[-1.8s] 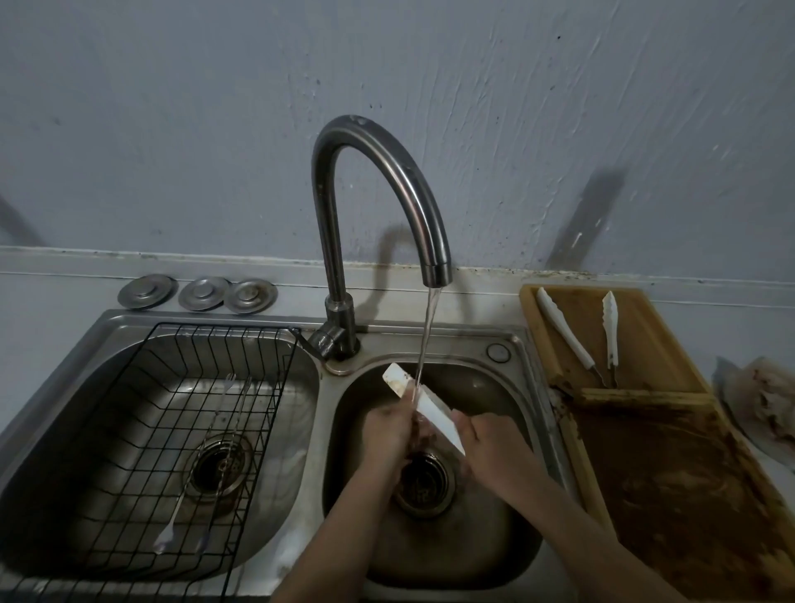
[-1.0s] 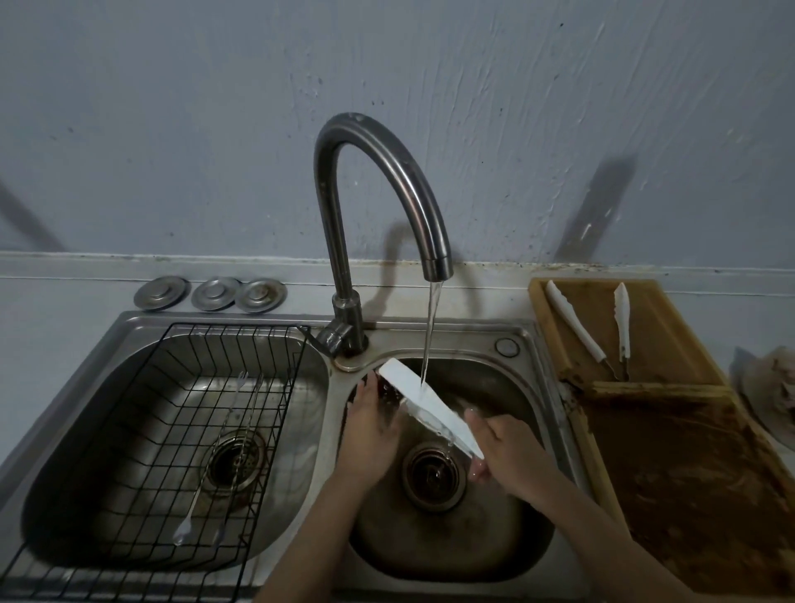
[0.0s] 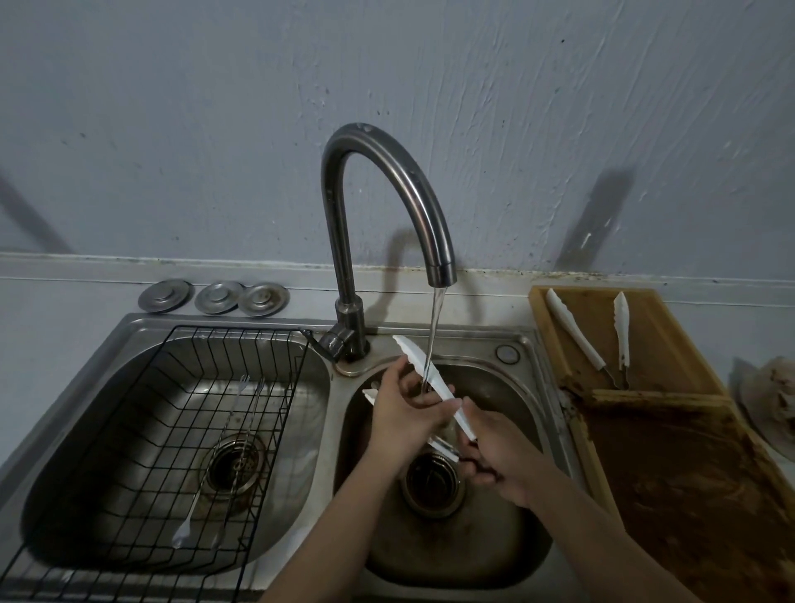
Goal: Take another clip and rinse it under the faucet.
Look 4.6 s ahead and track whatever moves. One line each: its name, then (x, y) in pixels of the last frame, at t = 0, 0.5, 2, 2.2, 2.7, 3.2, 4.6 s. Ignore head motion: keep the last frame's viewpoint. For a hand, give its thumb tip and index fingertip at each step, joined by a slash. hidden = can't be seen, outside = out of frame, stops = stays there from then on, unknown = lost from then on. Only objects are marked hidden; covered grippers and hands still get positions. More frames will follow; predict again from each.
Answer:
white plastic tongs: (447, 420) (419, 385) (484, 416) (482, 420) (482, 435) (470, 436) (471, 405)
left hand: (454, 404)/(418, 358) (405, 366)/(397, 359) (426, 379)/(414, 387) (398, 370)/(414, 395) (433, 382)/(435, 405) (415, 373)/(415, 403) (414, 391)/(411, 372)
right hand: (459, 395)/(449, 433) (449, 409)/(429, 401) (475, 427)/(488, 436) (477, 432)/(482, 450) (499, 450)/(501, 473) (486, 453)/(482, 473) (474, 447)/(492, 420)

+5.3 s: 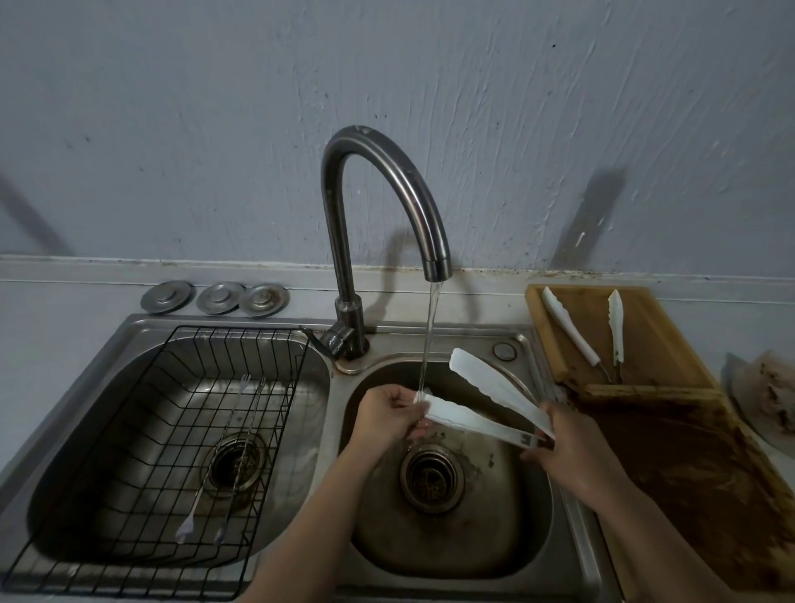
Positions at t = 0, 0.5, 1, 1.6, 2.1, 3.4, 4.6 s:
white plastic tongs: (501, 412) (477, 417) (472, 426) (430, 408) (416, 413) (443, 402) (444, 424)
metal faucet lever handle: (322, 344) (322, 344) (322, 344) (322, 344) (322, 344) (318, 336) (328, 329)
left hand: (426, 403)/(425, 406) (423, 404)/(420, 408) (384, 387)/(376, 341) (437, 393)/(450, 385) (447, 401)/(444, 418) (309, 328)/(314, 343) (323, 318)/(325, 324)
right hand: (515, 455)/(522, 430) (494, 452)/(499, 432) (493, 447)/(496, 432) (411, 349)/(405, 344) (394, 343)/(409, 350) (451, 414)/(467, 405) (442, 432)/(462, 421)

